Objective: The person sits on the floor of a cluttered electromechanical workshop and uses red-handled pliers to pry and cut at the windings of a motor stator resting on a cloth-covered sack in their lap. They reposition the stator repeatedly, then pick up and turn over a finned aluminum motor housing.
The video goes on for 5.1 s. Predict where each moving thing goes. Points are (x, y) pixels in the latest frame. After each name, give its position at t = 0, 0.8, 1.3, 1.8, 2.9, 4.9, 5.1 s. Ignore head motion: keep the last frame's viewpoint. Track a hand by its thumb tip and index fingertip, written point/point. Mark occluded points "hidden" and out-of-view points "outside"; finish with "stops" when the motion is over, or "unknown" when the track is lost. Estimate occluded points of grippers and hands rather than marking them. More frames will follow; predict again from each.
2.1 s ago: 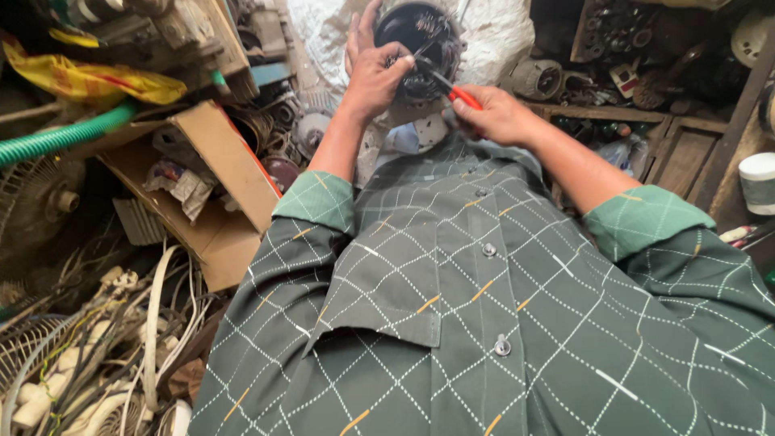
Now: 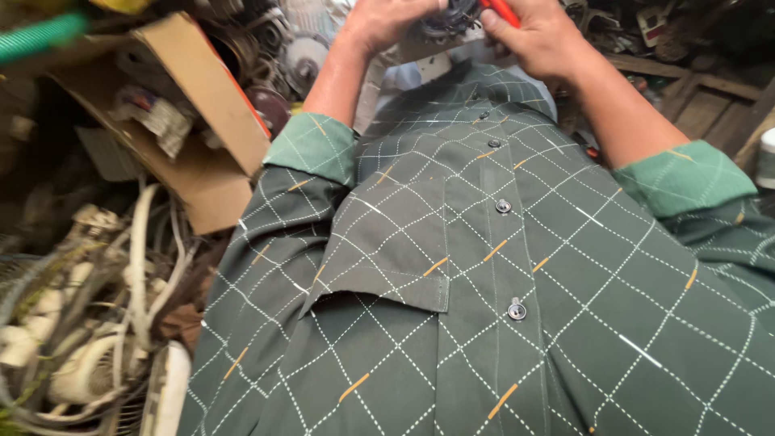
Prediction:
finned aluminum motor stator housing: (446, 17) outside outside outside outside hidden hidden
red-handled pliers: (496, 10) (665, 232) hidden hidden hidden hidden hidden
pliers with cream and red handles: (720, 219) (720, 219) (720, 219) hidden (469, 57) (486, 23) (485, 13)
left hand: (437, 7)/outside outside (399, 11)/outside outside (381, 5)/outside unknown
right hand: (488, 17)/(489, 24) (648, 213)/(649, 219) unknown

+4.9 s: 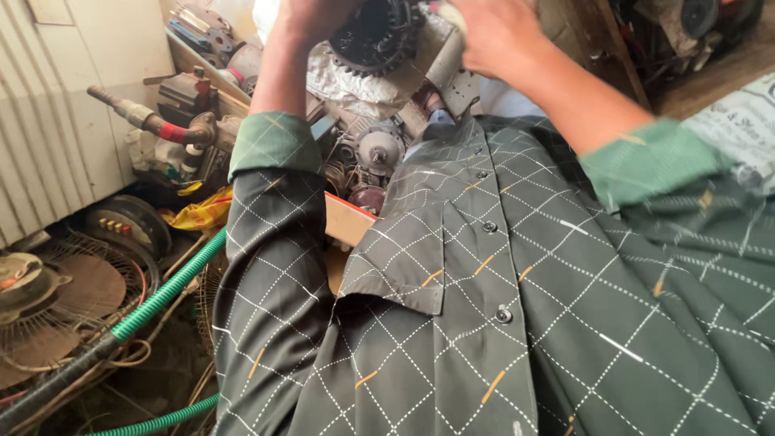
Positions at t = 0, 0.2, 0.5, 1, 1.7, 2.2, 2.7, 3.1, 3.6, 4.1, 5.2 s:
finned aluminum motor stator housing: hidden hidden hidden (381, 30) (382, 34) (367, 37) (370, 28) (368, 30) (379, 24) (388, 26) (442, 34)
pliers with cream and red handles: (443, 12) (438, 6) outside outside outside outside hidden hidden hidden hidden hidden
stuffed white sack: (363, 61) (363, 61) (363, 61) (363, 61) (363, 61) (363, 61) (363, 61) (363, 61) (363, 61) outside (359, 12)

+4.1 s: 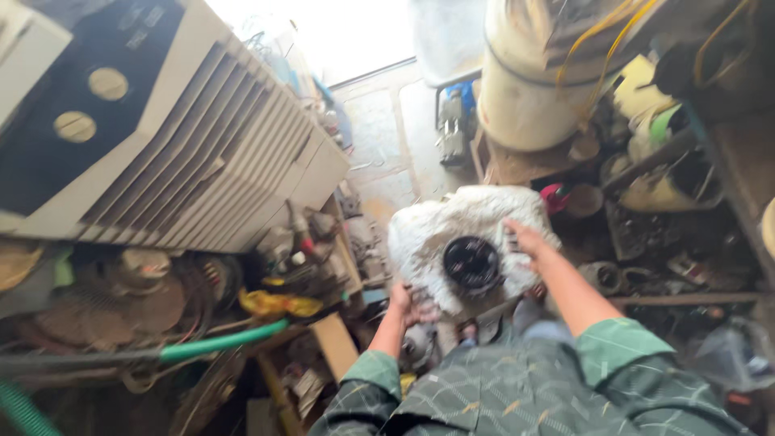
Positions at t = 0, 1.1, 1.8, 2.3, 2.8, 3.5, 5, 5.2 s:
finned aluminum motor stator housing: (472, 266) (507, 292) (530, 281) (526, 234) (538, 246) (528, 247) (498, 245) (502, 243)
left hand: (407, 266)/(435, 278) (487, 303)/(507, 302) (511, 285)/(489, 273) (523, 212)/(509, 212) (476, 239)/(468, 239) (468, 266)/(461, 266) (506, 244)/(487, 229) (509, 243)/(490, 228)
right hand: (498, 218)/(498, 233) (526, 279)/(527, 265) (577, 254)/(544, 254) (580, 219)/(547, 211) (581, 215)/(563, 214) (560, 219)/(570, 215) outside outside

